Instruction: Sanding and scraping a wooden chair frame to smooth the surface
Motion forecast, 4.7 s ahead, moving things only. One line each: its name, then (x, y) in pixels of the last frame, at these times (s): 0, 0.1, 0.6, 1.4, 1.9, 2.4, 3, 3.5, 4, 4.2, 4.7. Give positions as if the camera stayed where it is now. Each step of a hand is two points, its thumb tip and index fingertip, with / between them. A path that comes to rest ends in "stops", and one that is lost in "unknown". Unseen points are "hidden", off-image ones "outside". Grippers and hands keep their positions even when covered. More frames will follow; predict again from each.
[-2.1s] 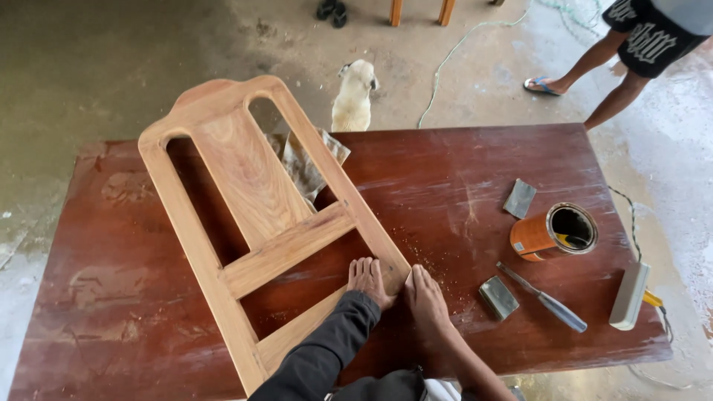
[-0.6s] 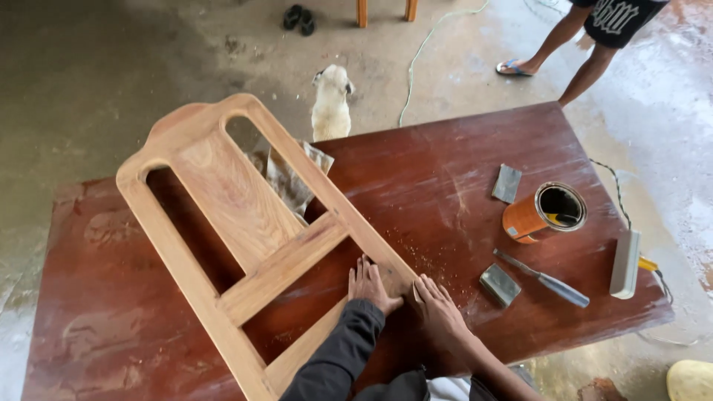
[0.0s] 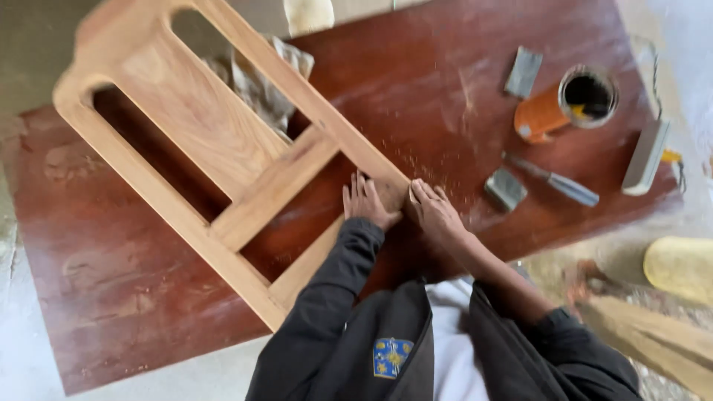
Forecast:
small folded piece of sandpaper: (412, 194) (413, 205) (402, 182) (395, 187) (384, 165) (380, 169) (404, 189) (411, 188) (428, 206) (410, 187) (423, 199)
right hand: (411, 202)/(411, 181) (413, 214)/(413, 191) (401, 186)/(399, 169) (395, 197)/(395, 174) (382, 169)/(382, 157) (383, 178)/(380, 170) (400, 200)/(399, 180) (410, 190)/(411, 180) (422, 216)/(420, 201) (408, 188)/(407, 179) (423, 208)/(420, 194)

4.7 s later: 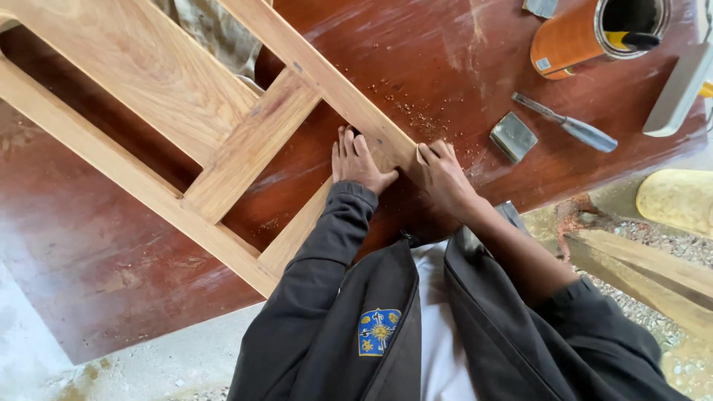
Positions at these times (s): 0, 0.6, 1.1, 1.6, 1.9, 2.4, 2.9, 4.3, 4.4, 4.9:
wooden chair back frame: (252, 145) (244, 160) (246, 160) (243, 161) (244, 160) (253, 158) (259, 153) (266, 151) (268, 150) (273, 151)
small folded piece of sandpaper: (421, 156) (406, 156) (397, 151) (389, 137) (421, 160) (441, 189) (437, 173) (528, 300) (553, 291) (460, 202)
left hand: (398, 171)/(361, 137) (395, 177)/(359, 144) (387, 180)/(359, 143) (396, 175)/(357, 141) (402, 170)/(360, 150) (400, 178)/(363, 148) (404, 177)/(362, 149) (399, 177)/(365, 147) (393, 174)/(367, 139) (380, 175)/(377, 118)
right hand: (420, 166)/(417, 150) (404, 165)/(403, 146) (398, 163)/(394, 140) (388, 147)/(395, 121) (418, 164)/(419, 150) (429, 207)/(430, 187) (435, 174)/(434, 160) (531, 312)/(522, 287) (552, 297)/(548, 281) (461, 207)/(459, 190)

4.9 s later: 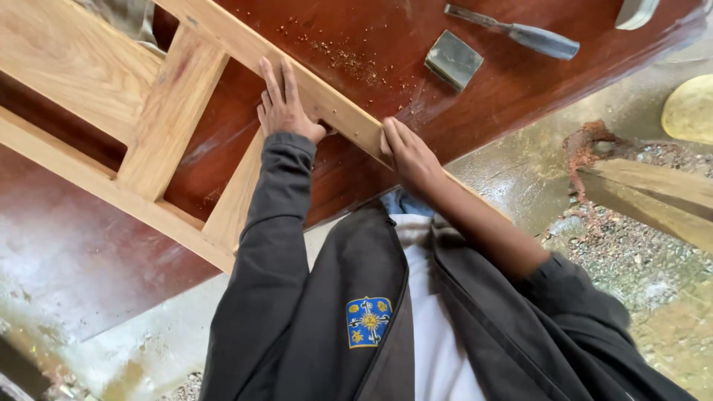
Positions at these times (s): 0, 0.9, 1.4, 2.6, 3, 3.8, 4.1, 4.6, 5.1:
wooden chair back frame: (173, 113) (169, 120) (172, 117) (175, 120) (176, 127) (229, 174) (242, 172) (261, 181) (268, 178)
small folded piece of sandpaper: (385, 143) (420, 170) (420, 170) (422, 183) (459, 157) (436, 177) (448, 199) (426, 166) (479, 215)
left hand: (308, 126)/(282, 61) (307, 126)/(279, 59) (309, 123)/(281, 60) (313, 128)/(282, 61) (316, 133)/(281, 80) (403, 153)/(399, 157) (397, 147)/(396, 151) (400, 150)/(395, 152) (400, 150)/(389, 152)
right hand: (385, 149)/(384, 130) (418, 180)/(418, 150) (417, 169)/(416, 150) (422, 190)/(420, 164) (462, 161)/(453, 145) (439, 186)/(432, 165) (448, 206)/(447, 180) (424, 170)/(419, 150) (488, 227)/(472, 203)

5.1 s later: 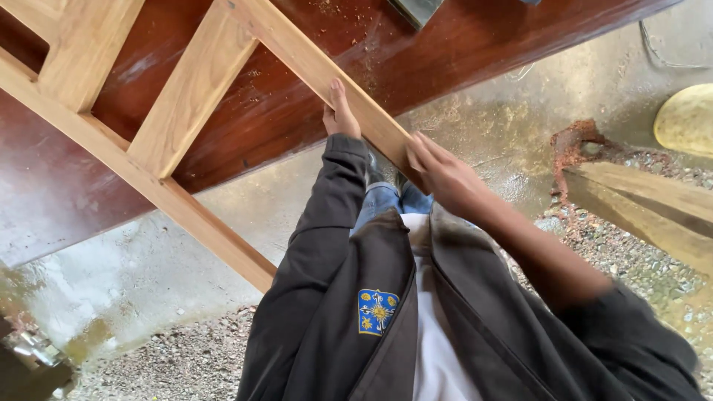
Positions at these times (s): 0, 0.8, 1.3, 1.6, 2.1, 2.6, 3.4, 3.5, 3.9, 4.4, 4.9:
wooden chair back frame: (189, 89) (191, 93) (191, 88) (196, 94) (196, 88) (174, 91) (89, 31) (94, 30) (86, 38) (80, 15) (82, 25)
small folded piece of sandpaper: (413, 156) (414, 140) (422, 158) (387, 122) (433, 173) (435, 169) (430, 170) (420, 163) (409, 157) (389, 116) (401, 143)
left hand: (339, 78)/(337, 90) (378, 116)/(382, 122) (376, 117)/(380, 125) (375, 115)/(386, 124) (394, 127)/(410, 142) (391, 131)/(391, 137) (377, 137)/(384, 136) (373, 133)/(385, 134) (378, 148)/(396, 140) (367, 138)/(401, 137) (363, 132)/(387, 126)
right hand: (422, 171)/(407, 142) (414, 149)/(410, 125) (423, 164)/(418, 133) (387, 131)/(380, 103) (434, 180)/(434, 148) (437, 176)/(434, 147) (436, 182)/(421, 152) (423, 168)/(409, 140) (411, 162)/(395, 135) (391, 126)/(381, 95) (405, 157)/(389, 125)

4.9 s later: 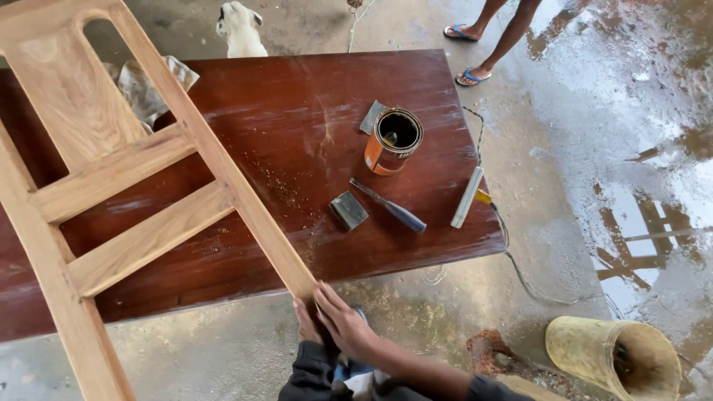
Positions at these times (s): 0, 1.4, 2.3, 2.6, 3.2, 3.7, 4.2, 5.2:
wooden chair back frame: (114, 174) (157, 233) (157, 232) (156, 235) (161, 239) (157, 249) (161, 250) (153, 241)
small folded piece of sandpaper: (319, 303) (278, 241) (238, 188) (258, 225) (325, 341) (327, 346) (299, 307) (243, 220)
left hand: (293, 293)/(316, 293) (295, 305)/(329, 312) (278, 279)/(292, 281) (277, 270)/(281, 281) (276, 274)/(278, 278) (285, 296)/(294, 302) (283, 303)/(294, 297) (296, 315)/(296, 319)
right hand: (319, 315)/(312, 287) (279, 251)/(272, 233) (236, 191)/(235, 176) (255, 231)/(249, 212) (331, 358)/(321, 332) (332, 352)/(318, 330) (305, 319)/(294, 298) (243, 227)/(235, 210)

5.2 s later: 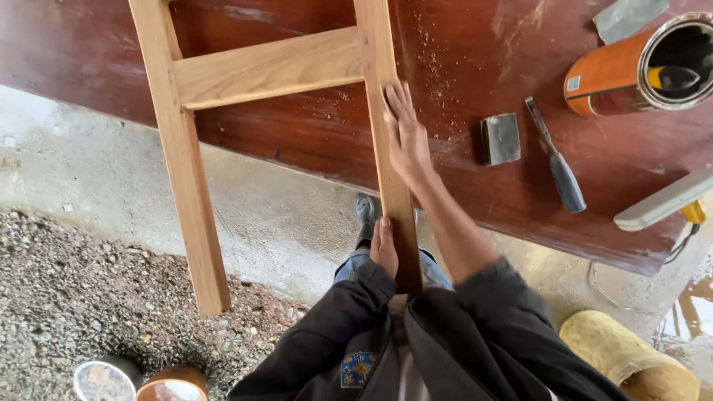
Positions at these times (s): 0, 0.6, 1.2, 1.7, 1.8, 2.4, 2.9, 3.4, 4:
wooden chair back frame: (270, 68) (271, 74) (276, 83) (254, 99) (242, 107) (246, 112) (274, 74) (272, 68) (243, 103)
small folded piece of sandpaper: (389, 102) (392, 116) (409, 216) (421, 294) (422, 294) (417, 213) (395, 103) (396, 120) (418, 297)
left hand: (387, 220)/(380, 216) (389, 227)/(384, 224) (393, 209)/(394, 204) (386, 212)/(383, 205) (388, 212)/(383, 205) (392, 212)/(390, 205) (386, 221)/(388, 215) (390, 218)/(385, 218) (388, 210)/(386, 203)
right hand: (386, 113)/(385, 84) (391, 125)/(390, 92) (409, 232)/(411, 203) (423, 307)/(420, 282) (424, 306)/(423, 281) (417, 225)/(416, 200) (396, 112)/(396, 86) (396, 128)/(394, 98) (421, 312)/(414, 286)

